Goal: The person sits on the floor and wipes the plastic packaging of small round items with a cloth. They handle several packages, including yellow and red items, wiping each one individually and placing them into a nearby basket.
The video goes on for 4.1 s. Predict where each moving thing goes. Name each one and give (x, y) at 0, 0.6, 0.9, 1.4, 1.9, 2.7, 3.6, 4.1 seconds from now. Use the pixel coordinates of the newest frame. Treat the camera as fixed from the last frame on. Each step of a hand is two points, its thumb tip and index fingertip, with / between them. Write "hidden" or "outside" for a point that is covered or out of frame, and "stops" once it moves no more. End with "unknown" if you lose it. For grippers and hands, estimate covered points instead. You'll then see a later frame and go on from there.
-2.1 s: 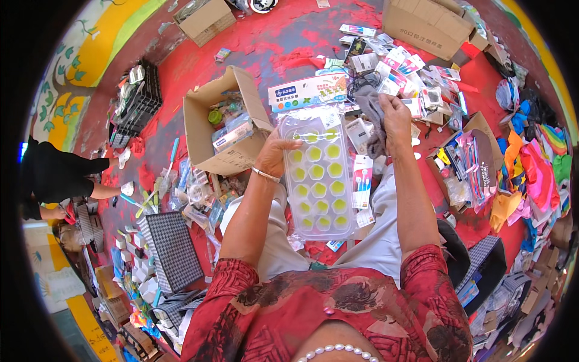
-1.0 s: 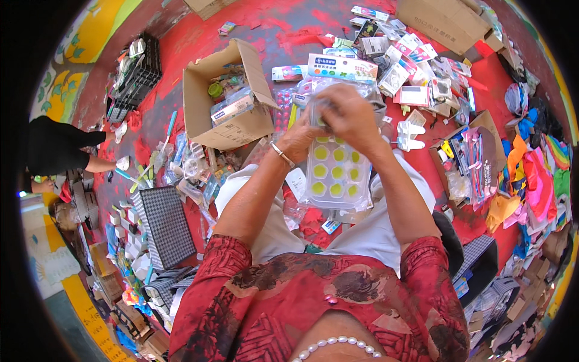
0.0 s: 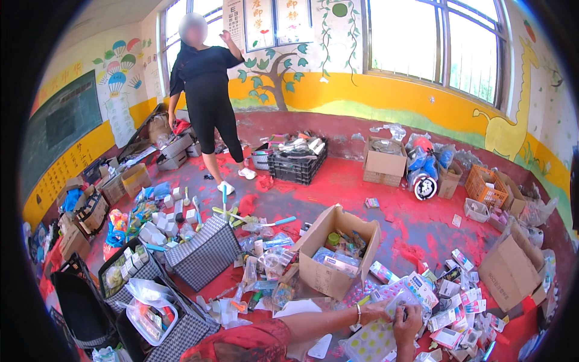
packaged clear ice cube tray with yellow-green cells: (387, 321) (383, 330) (388, 328) (386, 324) (389, 326) (404, 307) (393, 328) (390, 316)
grey wiping cloth: (403, 314) (399, 315) (424, 316) (418, 315) (424, 317) (421, 318) (446, 316) (432, 316)
left hand: (391, 321)/(405, 302) (390, 326)/(404, 305) (393, 321)/(403, 302) (390, 315)/(400, 299) (393, 318)/(401, 299) (399, 315)/(399, 281) (394, 314)/(403, 331) (392, 302)/(403, 318)
right hand: (399, 310)/(404, 308) (401, 312)/(404, 310) (425, 313)/(428, 313) (415, 312)/(419, 311) (423, 314)/(426, 315) (410, 313)/(410, 313) (448, 304)/(453, 306) (427, 312)/(428, 312)

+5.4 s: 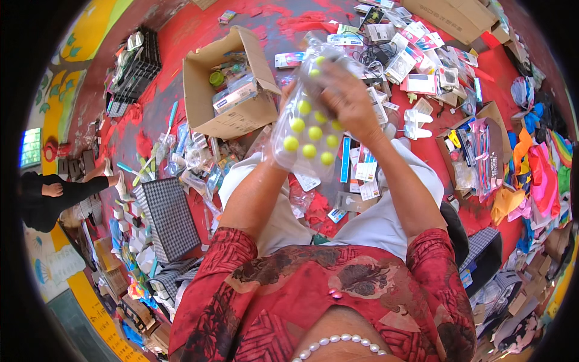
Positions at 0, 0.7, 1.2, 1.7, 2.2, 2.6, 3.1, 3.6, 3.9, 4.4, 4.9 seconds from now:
packaged clear ice cube tray with yellow-green cells: (310, 113) (332, 123) (319, 104) (308, 100) (324, 86) (338, 101) (326, 95) (344, 115) (332, 107) (309, 80) (299, 81)
grey wiping cloth: (318, 80) (357, 67) (322, 115) (338, 130) (367, 117) (398, 65) (346, 86) (377, 69) (411, 74) (296, 121) (363, 99)
left hand: (292, 81)/(323, 78) (324, 94)/(349, 99) (314, 83)/(335, 93) (283, 76)/(320, 73) (290, 77)/(313, 71) (328, 110)/(333, 87) (314, 103)/(324, 85) (332, 131)/(338, 98) (322, 115)/(329, 92) (303, 83)/(307, 78) (291, 78)/(291, 71)
right hand: (324, 93)/(317, 75) (358, 71)/(355, 61) (331, 111)/(329, 107) (340, 120)/(340, 117) (345, 98)/(342, 98) (414, 51)/(408, 53) (350, 101)/(347, 77) (378, 69)/(382, 60) (414, 64)/(417, 61) (310, 127)/(308, 120) (371, 84)/(376, 81)

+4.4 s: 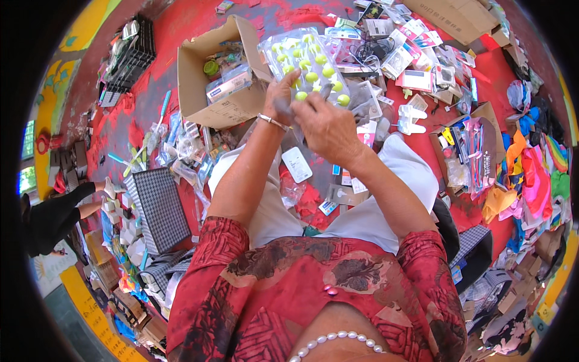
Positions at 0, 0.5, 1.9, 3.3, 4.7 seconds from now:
packaged clear ice cube tray with yellow-green cells: (306, 71) (295, 72) (335, 102) (317, 86) (298, 56)
grey wiping cloth: (291, 110) (360, 91) (389, 62) (332, 84) (371, 100)
left hand: (299, 73)/(303, 68) (288, 68)/(287, 61) (325, 96)/(332, 83) (314, 82)/(312, 71) (292, 69)/(295, 55)
right hand: (305, 117)/(304, 110) (369, 76)/(374, 74) (397, 56)/(400, 58) (323, 101)/(329, 79) (360, 81)/(361, 79)

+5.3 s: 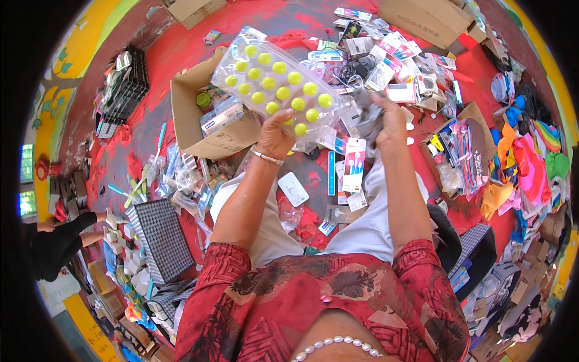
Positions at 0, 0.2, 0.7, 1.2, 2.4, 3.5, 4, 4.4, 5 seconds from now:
packaged clear ice cube tray with yellow-green cells: (278, 87) (283, 88) (268, 85) (268, 85) (300, 91) (302, 98) (317, 115) (295, 98) (286, 106)
grey wiping cloth: (367, 118) (369, 97) (356, 123) (352, 125) (353, 113) (349, 113) (306, 71) (365, 174) (336, 154)
left hand: (291, 111)/(294, 94) (294, 113)/(298, 94) (282, 108)/(284, 88) (282, 115)/(287, 88) (289, 102)/(298, 91) (311, 107)/(288, 88) (318, 123)/(305, 94) (300, 107)/(283, 86) (268, 103)/(283, 86)
right hand: (375, 95)/(373, 91) (370, 85)/(372, 81) (352, 99)/(349, 104) (345, 106)/(342, 100) (347, 110)/(349, 108) (353, 96)/(351, 91) (302, 82)/(308, 78) (348, 144)/(350, 135) (325, 153)/(308, 126)

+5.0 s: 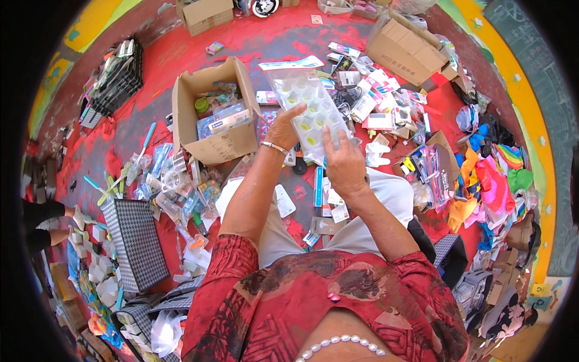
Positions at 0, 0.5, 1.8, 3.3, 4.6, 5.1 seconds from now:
packaged clear ice cube tray with yellow-green cells: (309, 112) (318, 117) (330, 128) (333, 136) (320, 124) (300, 109)
grey wiping cloth: (348, 154) (314, 119) (306, 62) (391, 110) (375, 115) (378, 156)
left hand: (297, 106)/(307, 96) (307, 124)/(313, 106) (315, 141)/(321, 111) (315, 148)/(325, 126) (305, 111)/(315, 111) (288, 103)/(293, 98)
right hand: (337, 153)/(330, 129) (319, 134)/(321, 117) (329, 75)/(321, 60) (382, 82)/(376, 94) (377, 96)/(376, 102) (375, 134)/(375, 138)

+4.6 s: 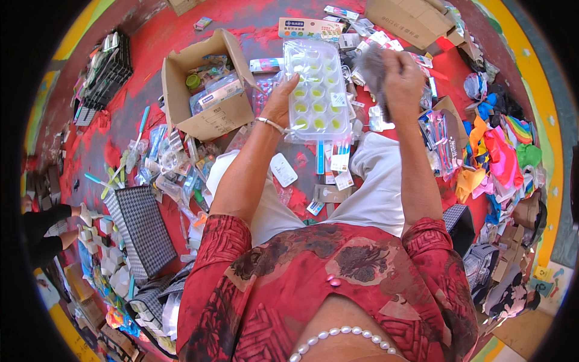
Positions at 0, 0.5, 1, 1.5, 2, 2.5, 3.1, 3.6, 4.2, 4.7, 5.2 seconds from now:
packaged clear ice cube tray with yellow-green cells: (315, 88) (292, 74) (297, 71) (299, 69) (296, 70) (280, 92) (301, 125) (324, 131) (334, 146) stops
grey wiping cloth: (374, 76) (380, 121) (321, 145) (330, 146) (320, 138) (351, 166) (326, 104) (383, 143) (390, 153) (384, 141) (384, 88)
left hand: (297, 75)/(309, 74) (278, 68)/(284, 63) (283, 70)/(286, 62) (281, 71)/(292, 66) (272, 75)/(293, 67) (272, 93)/(287, 92) (290, 125)/(298, 116) (317, 132)/(308, 107) (325, 139)/(318, 116) (326, 137)/(323, 124) (321, 146)/(318, 128)
right hand: (375, 55)/(374, 62) (376, 97)/(376, 101) (318, 116)/(312, 123) (332, 119)/(327, 120) (325, 124)/(324, 123) (363, 139)/(357, 143) (345, 113)/(344, 106) (372, 109)/(364, 112) (386, 116)/(378, 113) (380, 106)/(375, 106) (385, 76)/(388, 74)

